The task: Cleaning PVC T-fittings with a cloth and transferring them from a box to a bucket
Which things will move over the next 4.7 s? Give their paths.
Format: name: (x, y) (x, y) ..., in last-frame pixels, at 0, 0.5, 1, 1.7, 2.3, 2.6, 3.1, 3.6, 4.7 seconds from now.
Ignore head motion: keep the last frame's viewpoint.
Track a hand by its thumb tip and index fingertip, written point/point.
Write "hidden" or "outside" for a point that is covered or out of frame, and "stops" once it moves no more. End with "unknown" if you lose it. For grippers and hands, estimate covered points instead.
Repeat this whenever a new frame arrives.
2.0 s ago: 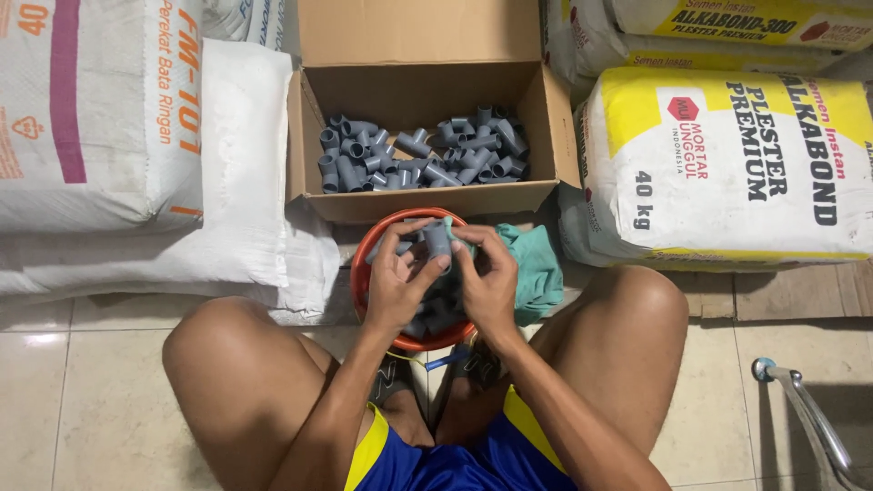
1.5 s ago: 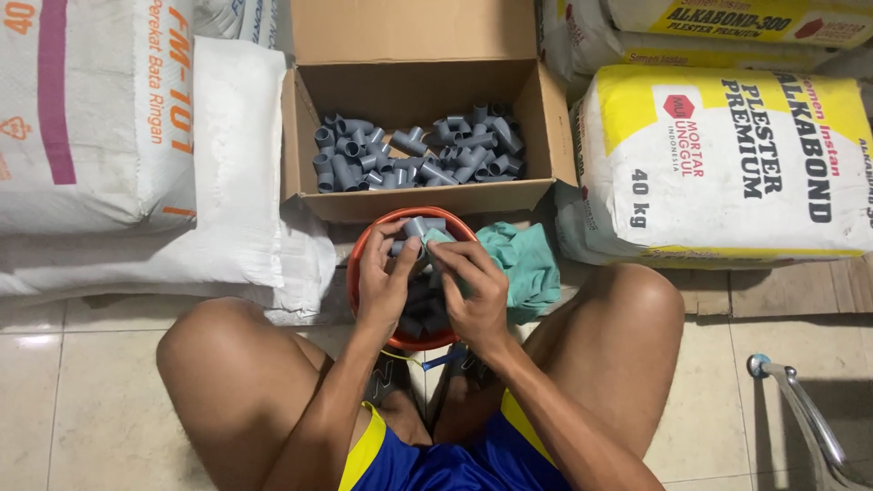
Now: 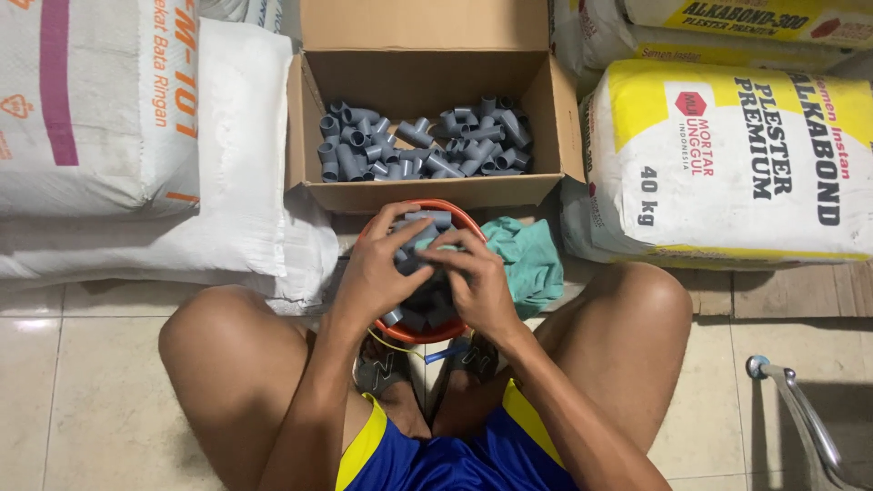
grey PVC T-fitting: (408, 252) (434, 271) (427, 254) (420, 252) (437, 278) (426, 262) (411, 240) (445, 222) (471, 229)
green cloth: (522, 263) (526, 264) (531, 263) (528, 265) (532, 261) (526, 264) (523, 262) (533, 262) (535, 281)
left hand: (431, 266)/(434, 216) (436, 293)/(450, 228) (435, 280)/(460, 241) (427, 280)/(431, 207) (444, 307)/(459, 233) (434, 294)/(442, 217) (433, 267)/(394, 190) (457, 230)/(442, 221) (488, 233)/(467, 215)
right hand: (441, 260)/(418, 256) (444, 252)/(435, 248) (452, 243)/(438, 234) (420, 282)/(417, 278) (435, 256)/(442, 250) (430, 268)/(428, 262) (439, 250)/(426, 245) (471, 236)/(472, 220) (455, 266)/(481, 226)

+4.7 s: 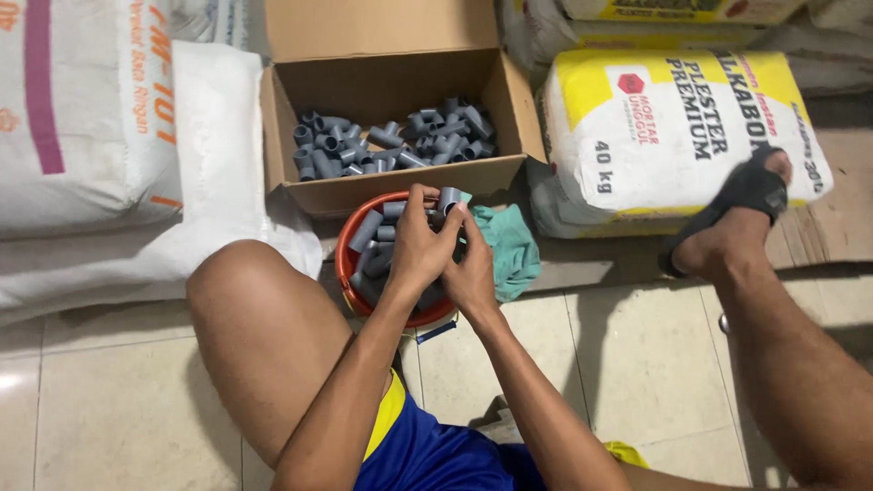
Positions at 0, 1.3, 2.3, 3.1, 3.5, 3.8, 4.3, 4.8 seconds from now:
grey PVC T-fitting: (445, 207) (409, 210) (416, 209) (409, 215) (413, 222) (417, 223) (412, 225) (428, 230)
green cloth: (507, 250) (484, 253) (491, 244) (495, 216) (497, 208) (499, 210) stops
left hand: (460, 206)/(440, 195) (416, 208)/(404, 201) (427, 212)/(411, 202) (416, 216)/(405, 211) (422, 225)/(411, 217) (427, 228)/(414, 217) (422, 231)/(410, 223) (443, 247)/(422, 224)
right hand: (433, 243)/(453, 206) (414, 246)/(419, 211) (416, 247)/(419, 216) (429, 227)/(423, 211) (432, 227)/(427, 211) (437, 226)/(432, 210) (432, 236)/(428, 226) (446, 234)/(442, 217)

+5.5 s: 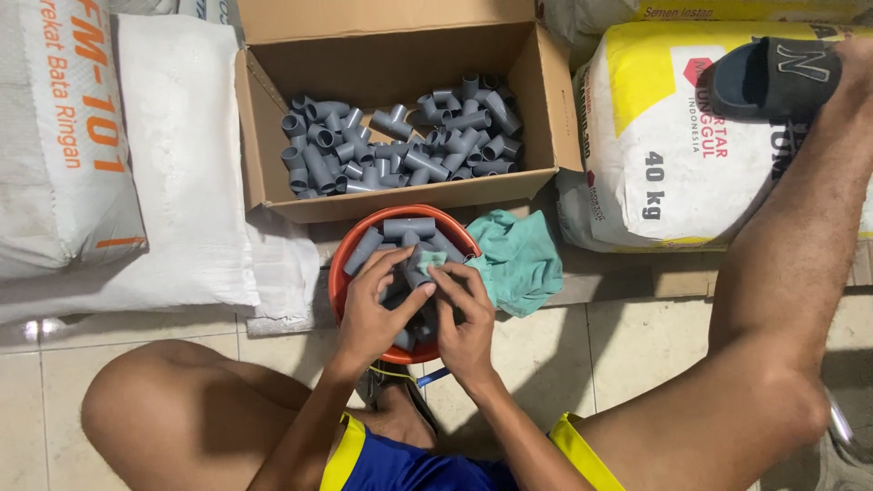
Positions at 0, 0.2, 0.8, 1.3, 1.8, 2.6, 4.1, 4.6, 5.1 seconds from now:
grey PVC T-fitting: (420, 267) (416, 273) (427, 286) (392, 278) (424, 295) (422, 305) (426, 285) stops
green cloth: (514, 259) (512, 261) (510, 262) (499, 268) (507, 265) (504, 266) (513, 266) (513, 261) (505, 263)
left hand: (433, 289)/(417, 251) (429, 300)/(424, 250) (434, 316)/(436, 256) (407, 315)/(390, 239) (424, 329)/(425, 261) (427, 332)/(452, 284) (413, 291)/(418, 260) (415, 286)/(433, 279) (427, 304)/(400, 243)
right hand: (440, 291)/(427, 265) (441, 295)/(415, 270) (449, 298)/(438, 272) (444, 334)/(403, 300) (466, 295)/(461, 274) (446, 299)/(439, 289) (452, 283)/(445, 268) (445, 280)/(440, 264) (457, 270)/(446, 267)

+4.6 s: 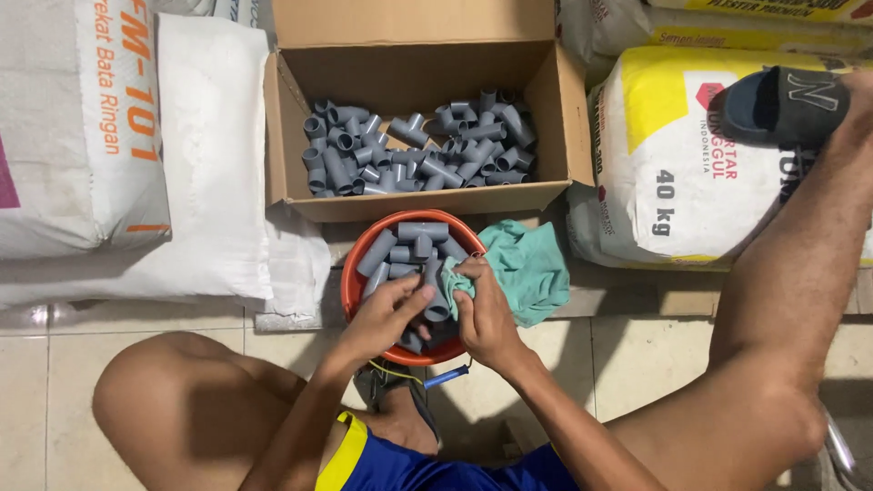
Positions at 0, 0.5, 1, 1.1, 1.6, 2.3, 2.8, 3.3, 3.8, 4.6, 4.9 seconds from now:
grey PVC T-fitting: (434, 288) (436, 289) (432, 293) (432, 296) (427, 296) (404, 273) (413, 280) (413, 295) (431, 285) (423, 283) (408, 289)
left hand: (427, 291)/(443, 286) (439, 308)/(413, 251) (424, 297)/(417, 267) (420, 292)/(426, 296) (411, 280)/(426, 270) (417, 297)/(396, 267) (414, 296)/(415, 254) (432, 316)/(417, 261) (426, 303)/(431, 284) (428, 305)/(426, 272) (423, 309)/(423, 278)
right hand: (456, 286)/(451, 271) (467, 278)/(456, 275) (460, 286)/(449, 278) (459, 288)/(450, 278) (455, 295)/(445, 282) (431, 316)/(434, 278) (459, 297)/(436, 267) (443, 297)/(437, 269) (456, 289)/(440, 276) (501, 276)/(493, 270) (451, 298)/(451, 278)

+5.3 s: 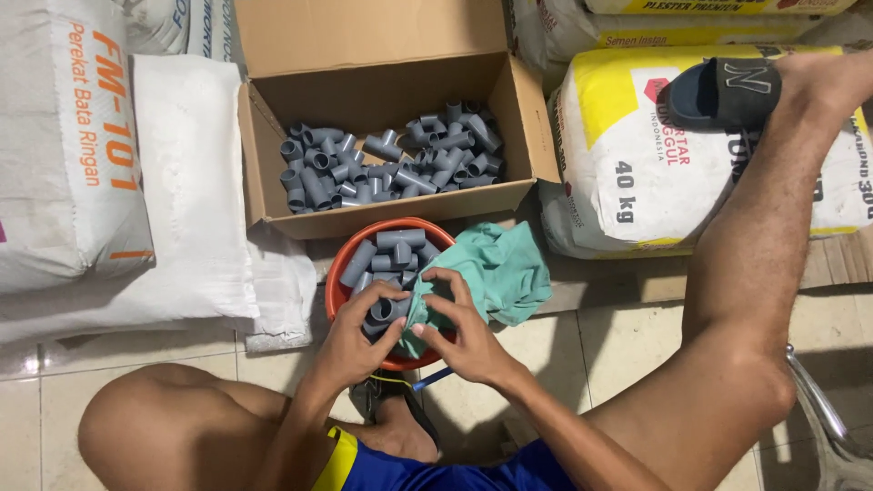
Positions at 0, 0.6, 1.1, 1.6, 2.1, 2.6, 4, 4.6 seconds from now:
grey PVC T-fitting: (386, 314) (399, 308) (396, 305) (396, 307) (394, 304) (403, 297) (338, 274) (375, 289)
left hand: (401, 322)/(406, 300) (409, 318)/(419, 297) (412, 310)/(417, 291) (409, 314)/(411, 297) (408, 313)/(410, 295) (397, 309)/(411, 278) (353, 287)/(343, 261) (383, 307)/(401, 286)
right hand: (413, 331)/(416, 318) (430, 301)/(429, 313) (433, 297)/(426, 292) (428, 312)/(414, 299) (427, 305)/(422, 302) (437, 297)/(428, 287) (507, 243)/(501, 226) (411, 320)/(404, 319)

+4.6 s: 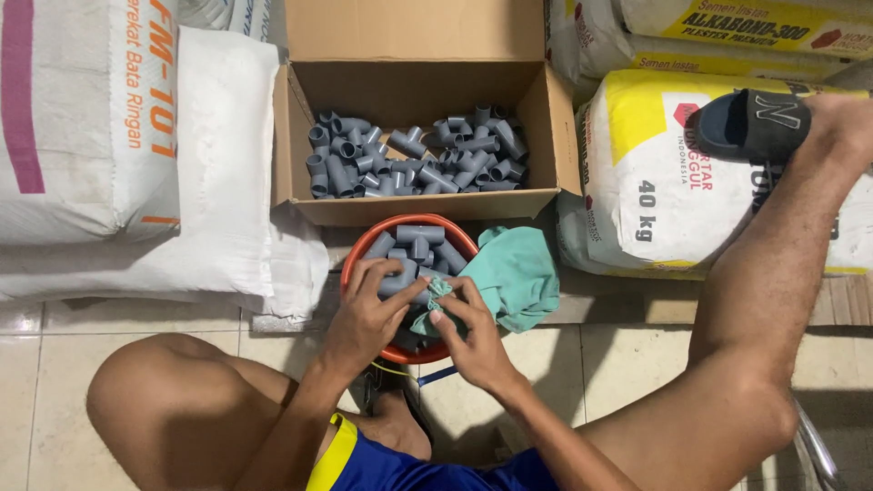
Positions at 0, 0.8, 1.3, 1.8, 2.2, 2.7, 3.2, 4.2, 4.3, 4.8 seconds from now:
grey PVC T-fitting: (400, 281) (412, 297) (414, 296) (420, 299) (422, 298) (434, 291) (423, 294) (425, 289) (424, 291) (382, 254)
left hand: (404, 300)/(426, 280) (420, 313)/(427, 268) (425, 314)/(426, 264) (427, 320)/(431, 271) (421, 311)/(432, 285) (410, 302)/(429, 284) (422, 313)/(418, 278) (403, 296)/(407, 282) (407, 302)/(410, 284) (378, 272)/(368, 239)
right hand: (434, 314)/(426, 312) (442, 308)/(440, 326) (455, 299)/(453, 284) (442, 316)/(437, 307) (433, 314)/(430, 301) (449, 316)/(446, 306) (445, 318)/(436, 306) (441, 315)/(437, 305) (444, 320)/(439, 308) (512, 259)/(509, 243)

